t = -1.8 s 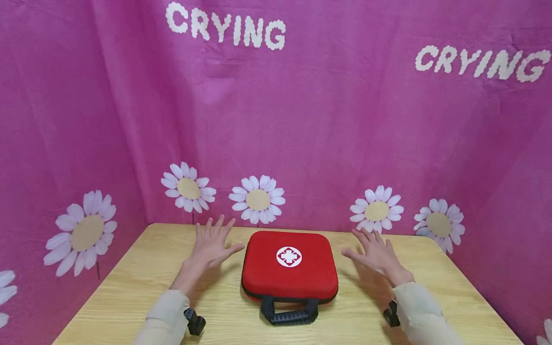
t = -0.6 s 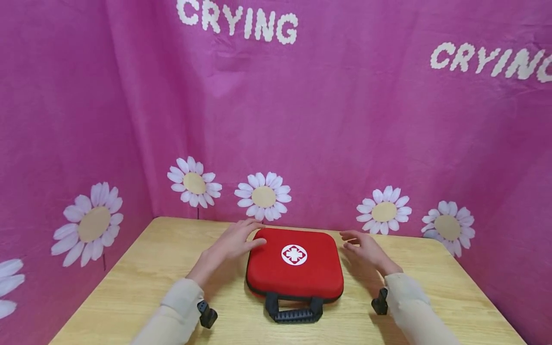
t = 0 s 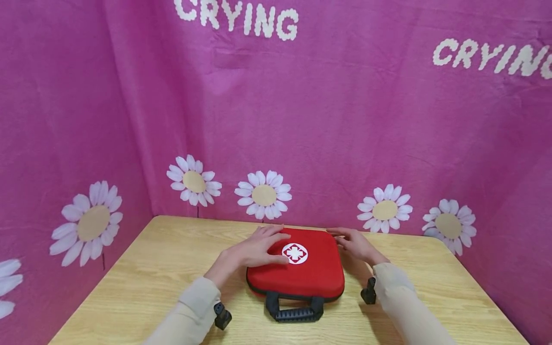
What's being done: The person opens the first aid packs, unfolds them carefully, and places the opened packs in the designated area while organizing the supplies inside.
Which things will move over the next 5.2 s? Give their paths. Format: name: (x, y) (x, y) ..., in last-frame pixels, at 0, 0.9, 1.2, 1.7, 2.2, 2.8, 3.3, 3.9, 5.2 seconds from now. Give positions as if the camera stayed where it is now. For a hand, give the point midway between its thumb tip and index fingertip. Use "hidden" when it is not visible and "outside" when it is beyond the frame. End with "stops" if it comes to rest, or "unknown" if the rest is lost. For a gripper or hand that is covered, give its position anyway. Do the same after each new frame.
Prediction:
red first aid case: (296, 263) (295, 263) (295, 264) (295, 265) (295, 263) (296, 261) (297, 262) (297, 259) (295, 251)
right hand: (332, 233) (338, 241) (339, 241) (342, 247) (344, 257) (345, 262) (344, 255) (344, 256) (345, 270)

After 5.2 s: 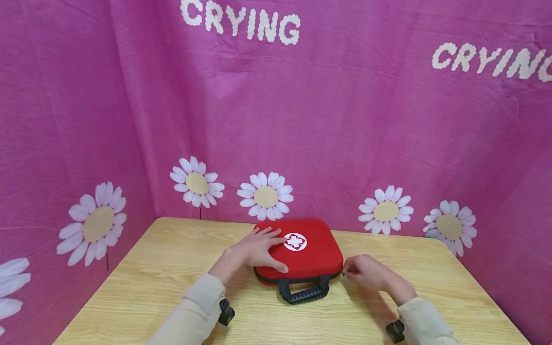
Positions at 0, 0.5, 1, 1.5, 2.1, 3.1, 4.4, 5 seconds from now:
left hand: (290, 251) (289, 247) (290, 249) (286, 260) (291, 265) (304, 266) (291, 266) (295, 264)
right hand: (346, 270) (339, 269) (334, 269) (339, 262) (339, 263) (326, 280) (334, 277) (333, 285)

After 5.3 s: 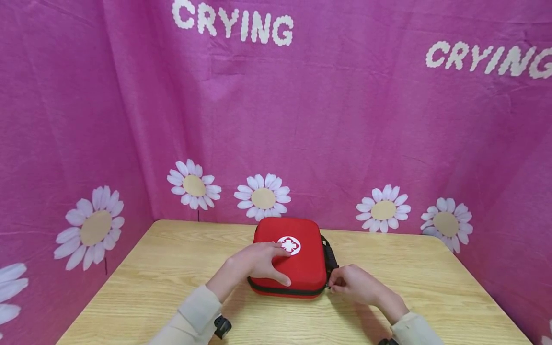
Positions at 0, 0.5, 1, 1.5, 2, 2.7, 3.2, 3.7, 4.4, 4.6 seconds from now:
left hand: (293, 265) (294, 265) (278, 263) (279, 264) (279, 263) (286, 263) (290, 264) (277, 256) (281, 259) (282, 259)
right hand: (332, 284) (332, 282) (339, 274) (338, 276) (338, 280) (324, 285) (327, 284) (331, 281) (332, 286) (333, 287)

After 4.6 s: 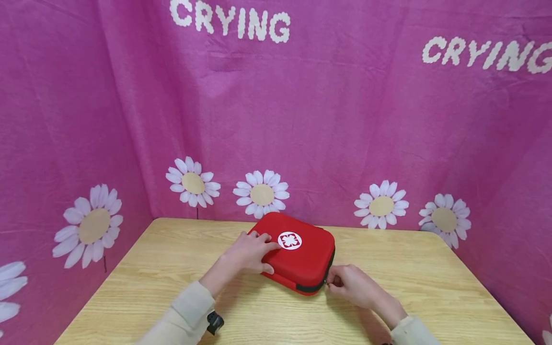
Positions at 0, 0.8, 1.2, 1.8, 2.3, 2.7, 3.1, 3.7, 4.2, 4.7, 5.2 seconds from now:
left hand: (281, 256) (279, 260) (281, 259) (280, 268) (282, 268) (285, 268) (287, 266) (266, 241) (267, 248) (265, 249) (265, 237)
right hand: (331, 283) (332, 284) (332, 284) (341, 268) (340, 272) (335, 278) (330, 275) (323, 254) (325, 249) (327, 240) (316, 246)

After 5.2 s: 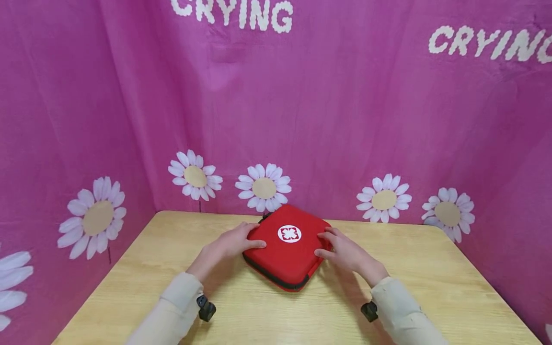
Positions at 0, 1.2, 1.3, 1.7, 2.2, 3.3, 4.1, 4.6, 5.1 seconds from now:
red first aid case: (289, 244) (291, 240) (291, 241) (294, 240) (293, 240) (294, 240) (294, 236) (296, 234) (298, 234)
left hand: (267, 231) (270, 245) (270, 246) (271, 253) (266, 235) (266, 226) (261, 213) (266, 219) (270, 236)
right hand: (319, 240) (316, 237) (316, 236) (319, 232) (308, 230) (274, 254) (276, 243) (293, 223) (304, 218)

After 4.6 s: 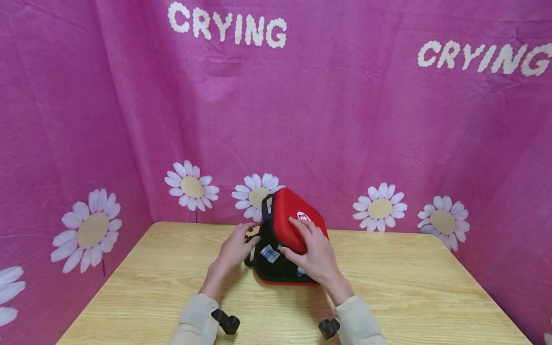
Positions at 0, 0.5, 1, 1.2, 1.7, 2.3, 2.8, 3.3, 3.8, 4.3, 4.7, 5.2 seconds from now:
red first aid case: (292, 242) (294, 243) (300, 244) (302, 244) (306, 242) (311, 244) (313, 245) (314, 248) (313, 251) stops
left hand: (262, 228) (267, 245) (266, 245) (266, 245) (262, 246) (256, 245) (254, 244) (251, 244) stops
right hand: (288, 232) (299, 226) (318, 217) (327, 215) (353, 212) (372, 215) (384, 223) (385, 242) (385, 254) (385, 251) (383, 236) (347, 228)

